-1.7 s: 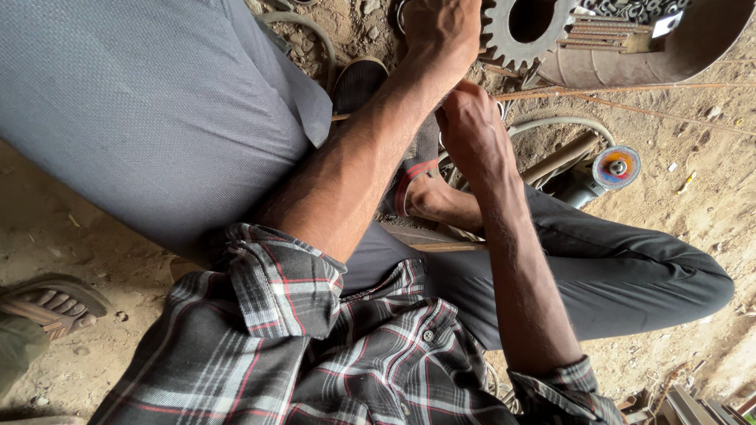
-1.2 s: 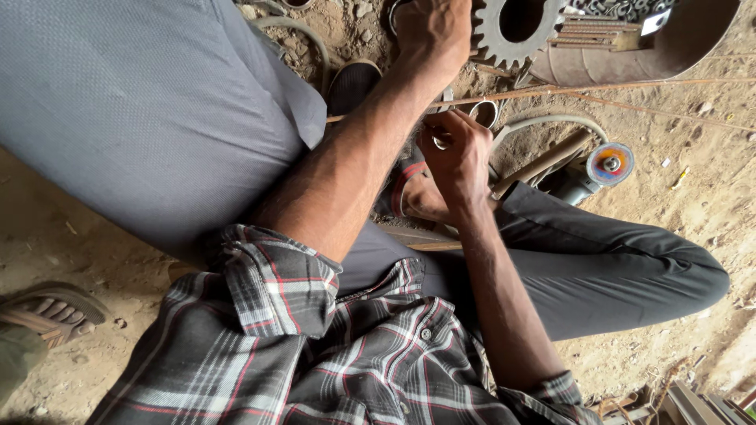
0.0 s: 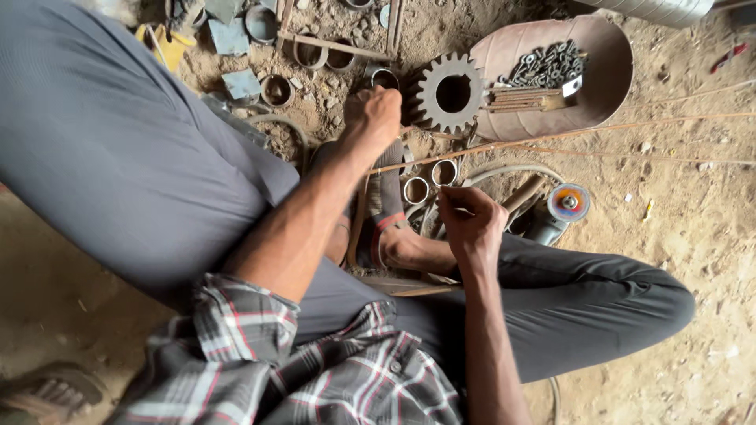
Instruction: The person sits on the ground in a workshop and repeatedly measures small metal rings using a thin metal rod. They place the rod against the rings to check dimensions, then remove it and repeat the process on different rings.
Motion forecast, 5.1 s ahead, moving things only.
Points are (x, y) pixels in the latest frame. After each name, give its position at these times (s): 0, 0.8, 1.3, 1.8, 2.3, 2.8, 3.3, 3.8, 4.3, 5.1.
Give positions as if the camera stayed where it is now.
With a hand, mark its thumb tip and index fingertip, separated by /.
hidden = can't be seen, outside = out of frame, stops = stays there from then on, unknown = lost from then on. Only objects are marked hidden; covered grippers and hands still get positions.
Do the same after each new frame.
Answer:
long thin rusty metal rod: (478, 149) (488, 155) (532, 152) (534, 165) (530, 158) (529, 153) (526, 159) (527, 159) (517, 159) (511, 170)
short rusty metal rod piece: hidden hidden (348, 162) (355, 166) (353, 165) (370, 169) (407, 140) (396, 134) (347, 93) (261, 100)
left hand: (388, 114)/(389, 119) (354, 157)/(359, 154) (333, 169)/(339, 166) (342, 177)/(345, 172) (337, 177)/(347, 172) (355, 178)/(364, 168) (394, 160)/(398, 148) (382, 146)/(389, 133) (329, 97)/(343, 90) (241, 106)/(254, 98)
right hand: (443, 197)/(447, 190) (457, 188)/(460, 178) (458, 184)/(460, 175) (459, 190)/(460, 179) (491, 178)/(493, 171) (498, 177)/(501, 170) (501, 175)/(504, 168) (500, 175)/(504, 168) (497, 173)/(501, 168) (485, 181)/(489, 175)

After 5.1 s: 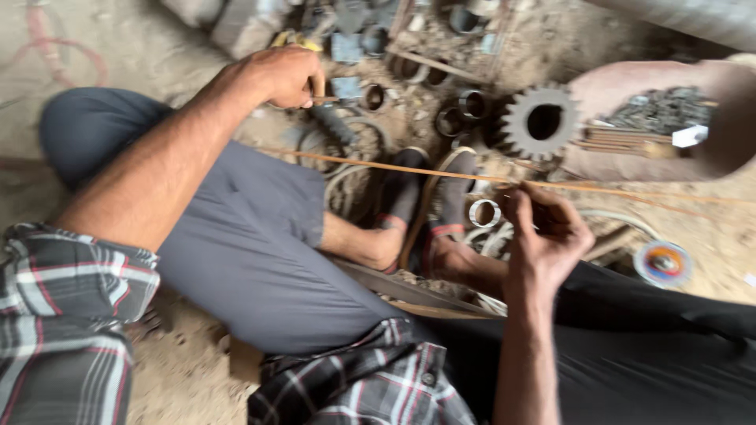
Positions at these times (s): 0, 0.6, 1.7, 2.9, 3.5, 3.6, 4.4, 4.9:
long thin rusty metal rod: (549, 185) (586, 179) (564, 177) stops
short rusty metal rod piece: (324, 100) hidden (449, 171) stops
left hand: (305, 104)/(318, 98) (419, 163)/(430, 162) (428, 154)/(432, 153) stops
right hand: (519, 194)/(523, 188) (546, 203)/(552, 195) (470, 172)/(469, 167) (468, 180)/(465, 173) (472, 177)/(474, 174) (467, 175)/(469, 171) (471, 184)/(467, 186) (470, 177)/(470, 174)

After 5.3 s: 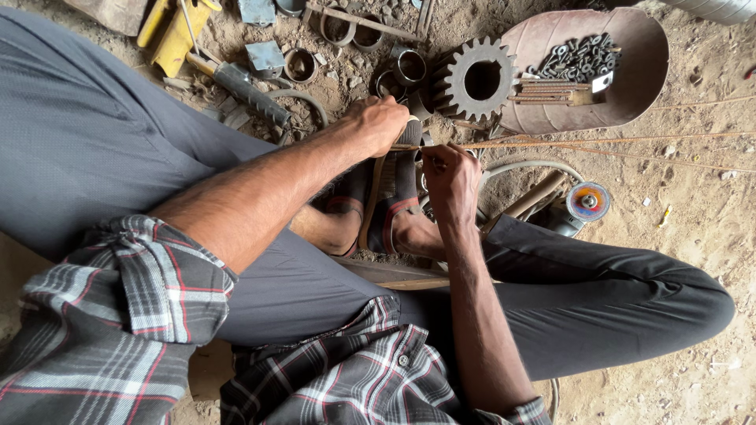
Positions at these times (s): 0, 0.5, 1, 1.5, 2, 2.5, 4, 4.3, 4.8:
long thin rusty metal rod: (508, 145) (514, 142) (520, 142) (524, 142) (523, 143) (525, 140) (505, 146) stops
left hand: (378, 132)/(379, 134) (384, 152)/(387, 137) (387, 152)/(393, 142) (389, 154)/(393, 145) (389, 153)/(391, 145) (390, 153)/(391, 144) (373, 146)/(377, 134) (373, 156)/(380, 140) (380, 154)/(383, 150)
right hand: (426, 158)/(424, 155) (460, 154)/(462, 146) (436, 180)/(436, 175) (495, 142)/(495, 145) (487, 143)/(487, 141) (486, 145)/(485, 145) (443, 195)/(439, 187) (449, 192)/(447, 182) (450, 196)/(445, 186)

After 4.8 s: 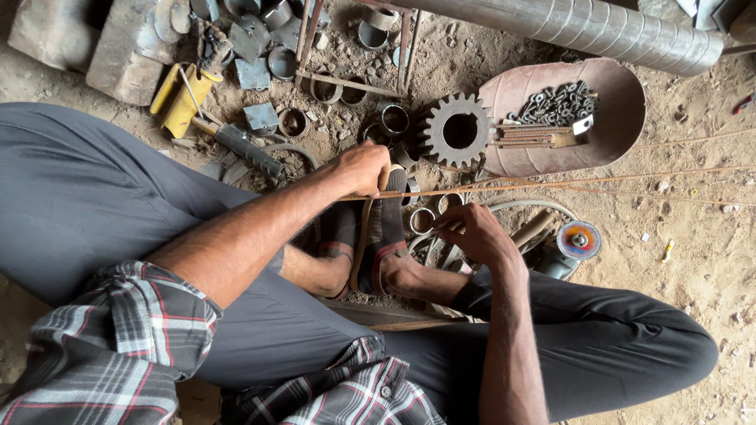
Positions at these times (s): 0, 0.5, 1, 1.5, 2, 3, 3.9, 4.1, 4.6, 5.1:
short rusty metal rod piece: (390, 194) (390, 194) (391, 194) (393, 194) (392, 193) (393, 192) (401, 193) (403, 193) (410, 190) (410, 190)
left hand: (375, 195)/(377, 192) (375, 194)/(380, 190) (377, 195)/(380, 191) (379, 195)/(381, 189) (379, 195)/(382, 190) (380, 200)/(383, 189) (377, 192)/(387, 192) (388, 180)/(384, 178) (397, 176)/(390, 170) (395, 172)/(390, 169)
right hand: (439, 233)/(435, 223) (439, 234)/(438, 223) (438, 233)/(438, 223) (440, 232)/(439, 223) (439, 232)/(439, 222) (439, 230)/(439, 221) (356, 215)/(354, 205) (351, 215)/(349, 203) (354, 217)/(356, 206) (355, 217)/(356, 205)

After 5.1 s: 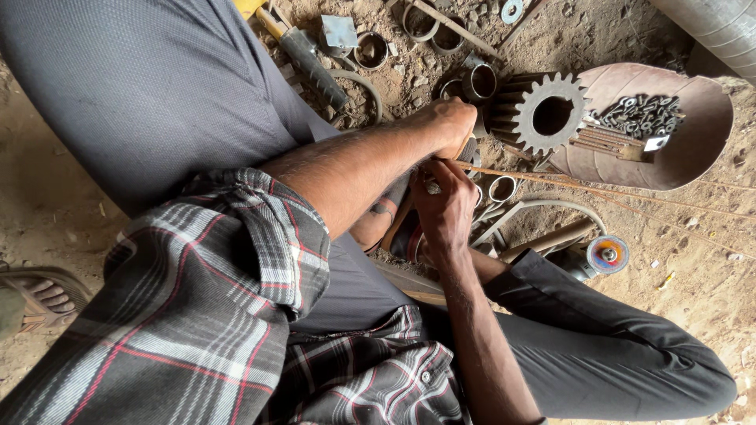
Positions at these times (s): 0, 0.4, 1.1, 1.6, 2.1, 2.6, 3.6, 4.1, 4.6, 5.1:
left hand: (453, 140)/(448, 136) (456, 139)/(450, 137) (457, 147)/(454, 134) (456, 127)/(447, 119) (419, 107)/(412, 98) (418, 109)/(412, 99) (413, 112)/(409, 102) stops
right hand: (417, 177)/(422, 164) (417, 178)/(424, 166) (421, 178)/(418, 167) (430, 163)/(431, 153) (428, 143)/(422, 138) (422, 142)/(421, 135) (425, 148)/(425, 146) (421, 149)/(420, 143) (425, 155)/(422, 154) (418, 152)/(419, 142)

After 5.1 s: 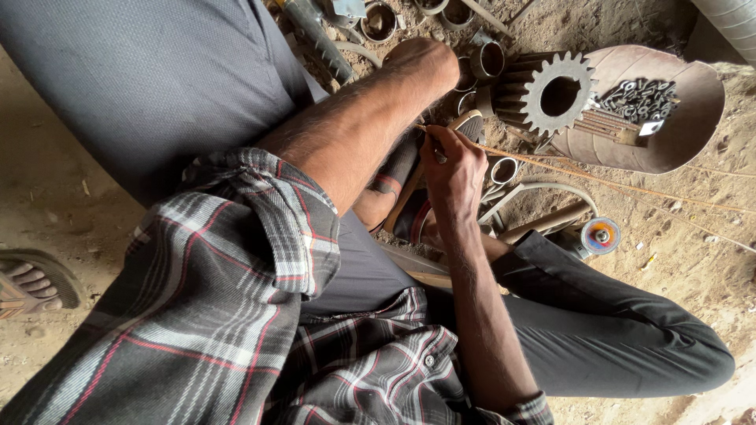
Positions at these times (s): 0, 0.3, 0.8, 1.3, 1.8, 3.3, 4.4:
long thin rusty metal rod: (549, 165) (550, 165) (551, 164) (550, 164) (553, 164) (647, 165) (621, 181)
short rusty metal rod piece: hidden hidden hidden hidden hidden (437, 114) (484, 92)
left hand: (417, 93)/(416, 82) (415, 93)/(416, 80) (411, 92)/(414, 80) (427, 91)/(419, 78) (410, 97)/(412, 83) (416, 140)/(421, 126) (467, 99)/(470, 87)
right hand: (429, 139)/(430, 128) (428, 140)/(430, 129) (438, 141)/(437, 134) (432, 137)/(430, 131) (431, 137)/(431, 130) (536, 147)/(539, 140) (632, 192)/(636, 185)

